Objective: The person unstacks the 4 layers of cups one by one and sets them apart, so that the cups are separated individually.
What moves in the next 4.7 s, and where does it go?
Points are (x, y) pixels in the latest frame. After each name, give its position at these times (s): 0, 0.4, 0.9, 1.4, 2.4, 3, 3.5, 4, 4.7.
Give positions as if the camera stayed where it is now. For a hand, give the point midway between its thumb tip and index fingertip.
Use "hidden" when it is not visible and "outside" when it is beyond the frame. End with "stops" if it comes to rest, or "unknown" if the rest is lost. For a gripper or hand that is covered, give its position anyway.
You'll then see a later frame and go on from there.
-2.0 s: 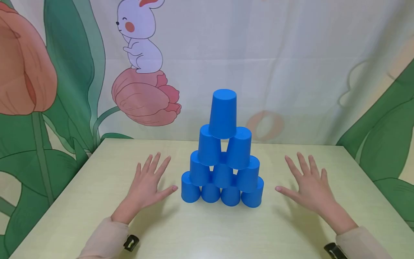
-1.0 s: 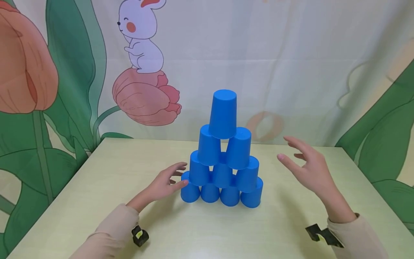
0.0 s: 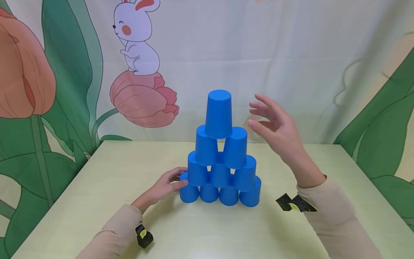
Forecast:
blue plastic cup: (219, 114) (219, 114) (218, 114) (228, 111) (273, 117) (290, 128) (292, 137) (290, 146) (286, 157)
right hand: (248, 110) (231, 105) (219, 106) (229, 106) (271, 114) (287, 125) (289, 134) (287, 142) (282, 151)

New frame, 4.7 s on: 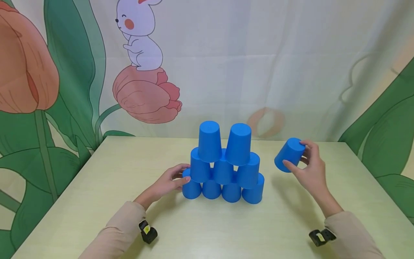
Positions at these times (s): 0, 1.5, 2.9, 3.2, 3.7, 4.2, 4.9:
blue plastic cup: (290, 155) (281, 173) stops
blue plastic cup: (239, 144) (239, 144) (239, 144) (239, 144) (239, 144) (239, 144) (250, 141)
right hand: (286, 148) (277, 162) (265, 151) (256, 148) (243, 148) (237, 149) (245, 146)

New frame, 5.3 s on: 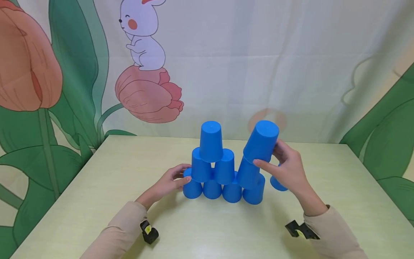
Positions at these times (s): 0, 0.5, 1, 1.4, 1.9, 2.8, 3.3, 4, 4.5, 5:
blue plastic cup: (261, 142) (276, 143) (293, 145) (308, 148) (315, 154) (315, 167) (308, 174) (303, 179) stops
right hand: (255, 147) (269, 147) (283, 148) (297, 149) (304, 155) (307, 167) (300, 174) (296, 179) (304, 171) (303, 162)

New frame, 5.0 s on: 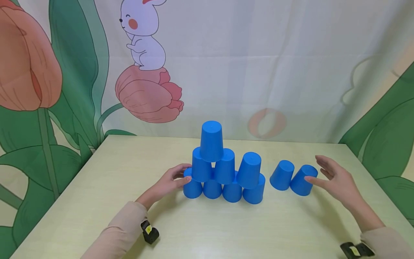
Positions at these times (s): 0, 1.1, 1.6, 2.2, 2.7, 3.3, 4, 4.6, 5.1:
blue plastic cup: (212, 142) (212, 142) (212, 142) (212, 142) (212, 142) (212, 142) (212, 142) (217, 146) (228, 150)
right hand: (303, 162) (275, 155) (260, 152) (247, 147) (235, 142) (218, 134) (209, 135) (215, 140) (227, 143)

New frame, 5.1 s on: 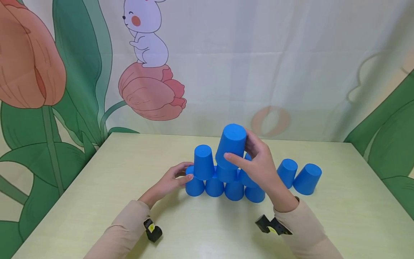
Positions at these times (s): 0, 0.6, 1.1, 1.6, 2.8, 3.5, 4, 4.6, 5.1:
blue plastic cup: (231, 147) (251, 147) (268, 149) (284, 151) (317, 161) (331, 167) (339, 172) (338, 177) (332, 184)
right hand: (230, 139) (248, 140) (262, 142) (278, 144) (309, 151) (323, 156) (330, 161) (331, 166) (324, 171)

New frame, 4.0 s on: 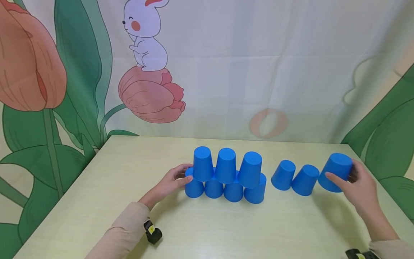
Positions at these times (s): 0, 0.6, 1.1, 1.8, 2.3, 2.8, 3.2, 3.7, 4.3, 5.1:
blue plastic cup: (335, 173) (334, 178) (328, 184) stops
right hand: (327, 161) (329, 167) (321, 172) (325, 162) (316, 159) (303, 160) (293, 160) (278, 160) (263, 159) (248, 159)

